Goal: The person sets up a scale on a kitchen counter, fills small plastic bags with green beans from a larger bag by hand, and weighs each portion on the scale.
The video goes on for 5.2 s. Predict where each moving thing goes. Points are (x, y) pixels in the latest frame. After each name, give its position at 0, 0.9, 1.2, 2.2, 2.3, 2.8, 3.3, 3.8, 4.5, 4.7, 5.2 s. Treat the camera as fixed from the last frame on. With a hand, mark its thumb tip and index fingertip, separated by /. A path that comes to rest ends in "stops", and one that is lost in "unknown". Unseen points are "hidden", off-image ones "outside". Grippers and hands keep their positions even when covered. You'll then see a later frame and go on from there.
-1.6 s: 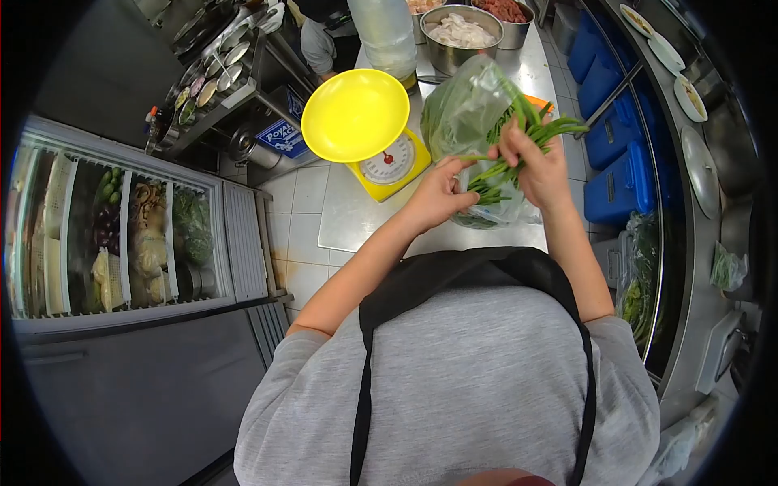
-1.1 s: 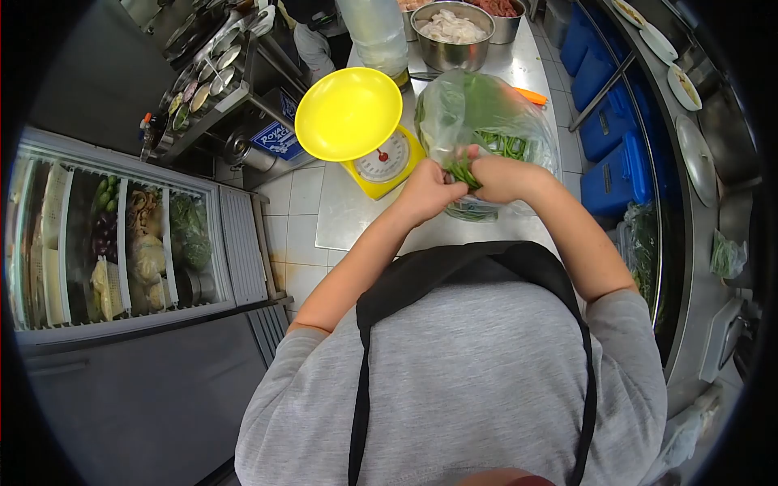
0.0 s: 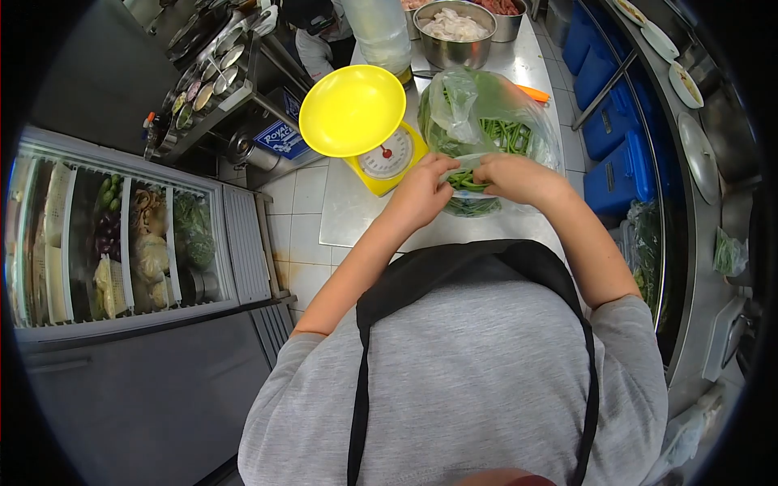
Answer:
small clear plastic bag of green beans: (470, 190) (476, 184) (469, 188) (361, 107) (349, 84) (358, 88) (362, 89) (456, 183) (467, 193) (463, 192) (470, 189)
large clear plastic bag of green beans: (486, 122) (486, 122) (486, 122) (488, 133) (488, 134) (492, 138) (501, 139) (488, 119) (487, 122) (486, 121) (490, 116)
left hand: (445, 187)/(456, 166) (455, 188)/(466, 150) (455, 189)/(461, 152) (279, 80)/(288, 22) (302, 51)/(290, 14) (321, 96)/(311, 62) (318, 88)/(307, 46) (428, 195)/(431, 152) (444, 199)/(448, 160) (441, 202)/(445, 163) (456, 190)/(459, 151)
right hand: (488, 195)/(483, 184) (511, 156)/(502, 149) (484, 175)/(480, 162) (494, 155)/(486, 142) (496, 139)/(489, 122) (511, 158)/(489, 122) (501, 122)/(486, 95) (520, 179)/(501, 144) (504, 150)/(499, 122) (506, 158)/(500, 138) (507, 136)/(503, 129)

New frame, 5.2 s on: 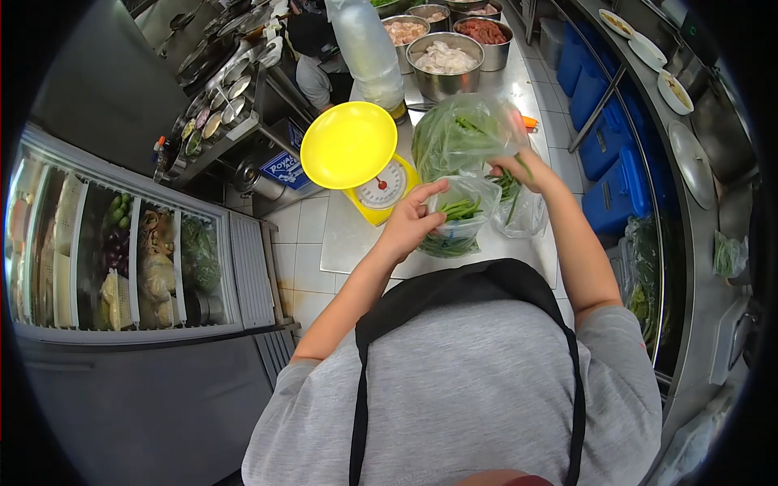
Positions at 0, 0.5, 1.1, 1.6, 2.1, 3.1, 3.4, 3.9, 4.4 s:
small clear plastic bag of green beans: (456, 216) (453, 222) (463, 223) (458, 226) (461, 222) (344, 101) (340, 116) stops
handful of green beans: (508, 176) (464, 192) (458, 202) (457, 210) (461, 208) hidden hidden hidden hidden
left hand: (442, 217)/(445, 181) (449, 205)/(454, 182) (446, 212)/(449, 188) (438, 217)/(451, 186) (442, 223)/(458, 188) (312, 99)/(302, 54) (302, 127)/(290, 93) (311, 145)/(298, 111) (306, 133)/(298, 106)
right hand: (491, 164)/(488, 157) (460, 204)/(447, 181) (479, 222)/(474, 204) (467, 219)/(442, 205) (492, 212)/(494, 212) (474, 195)/(470, 162) (486, 188)/(483, 159) (479, 190)/(478, 169) (478, 193)/(477, 180)

